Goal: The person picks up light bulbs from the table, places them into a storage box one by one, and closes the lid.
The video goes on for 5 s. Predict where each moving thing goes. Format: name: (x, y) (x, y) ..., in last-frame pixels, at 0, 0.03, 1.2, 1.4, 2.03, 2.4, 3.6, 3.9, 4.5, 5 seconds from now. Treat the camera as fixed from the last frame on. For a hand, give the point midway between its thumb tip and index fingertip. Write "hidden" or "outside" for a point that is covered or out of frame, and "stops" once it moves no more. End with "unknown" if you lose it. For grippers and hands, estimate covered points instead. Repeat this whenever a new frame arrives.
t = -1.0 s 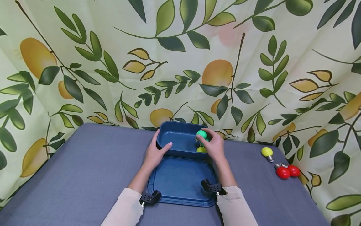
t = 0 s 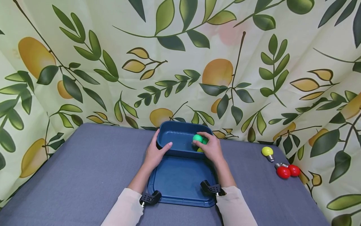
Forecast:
yellow light bulb: (267, 152) (267, 152) (267, 152) (267, 152) (267, 152) (267, 152) (267, 151) (267, 151) (260, 150) (254, 152)
right hand: (197, 138) (197, 138) (196, 142) (196, 141) (206, 133) (220, 137) (270, 150) (269, 149) (261, 150) (254, 151)

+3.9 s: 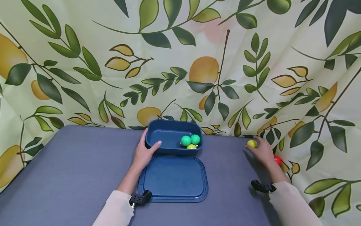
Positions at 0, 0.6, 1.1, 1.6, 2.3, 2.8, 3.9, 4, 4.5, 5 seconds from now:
yellow light bulb: (252, 144) (246, 144) (240, 147) (231, 145) (212, 135) (196, 132) (187, 140) stops
right hand: (254, 143) (247, 144) (241, 146) (232, 144) (212, 135) (197, 130) (186, 140) stops

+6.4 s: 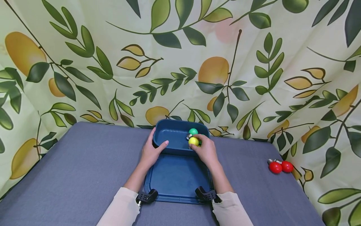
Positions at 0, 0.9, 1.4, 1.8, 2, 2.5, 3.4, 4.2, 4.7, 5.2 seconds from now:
yellow light bulb: (193, 142) (185, 141) stops
red light bulb: (275, 167) (275, 167) (275, 167) (275, 167) (275, 167) (276, 166) (276, 166) (269, 165) (260, 163) (257, 164)
right hand: (193, 141) (194, 139) (217, 135) (238, 140) (253, 143) (271, 148) (274, 160) (268, 162) (259, 160) (256, 160)

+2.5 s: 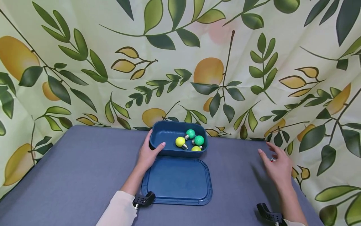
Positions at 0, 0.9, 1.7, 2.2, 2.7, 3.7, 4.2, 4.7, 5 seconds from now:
red light bulb: (272, 166) (273, 165) (265, 164) (256, 163) (254, 163) (256, 163) (257, 163) (254, 163) (252, 163)
right hand: (267, 147) (270, 159) (264, 161) (256, 159) (253, 159) (252, 159) (254, 157) stops

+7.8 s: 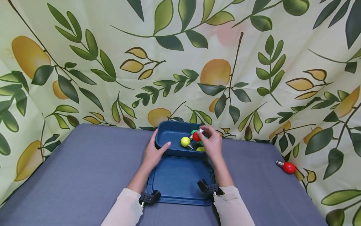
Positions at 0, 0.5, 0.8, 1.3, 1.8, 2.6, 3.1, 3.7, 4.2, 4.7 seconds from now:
red light bulb: (197, 136) (194, 140) (193, 142) (194, 144) (185, 139) stops
red light bulb: (288, 168) (288, 168) (288, 168) (288, 168) (288, 168) (288, 168) (288, 168) (283, 164) (282, 164) (274, 165)
right hand: (200, 130) (197, 135) (196, 138) (195, 140) (197, 137) (239, 146) (266, 153) (280, 162) (280, 162) (274, 164)

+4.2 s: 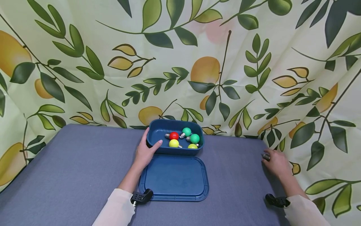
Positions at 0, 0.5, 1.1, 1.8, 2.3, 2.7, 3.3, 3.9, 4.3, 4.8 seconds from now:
red light bulb: (269, 158) (262, 160) (255, 153) (240, 140) (225, 137) (212, 133) (202, 130) (192, 135) (187, 140) (184, 142)
right hand: (268, 157) (262, 159) (252, 149) (236, 133) (225, 129) (217, 126) (206, 124) (195, 131) (190, 136) (187, 139)

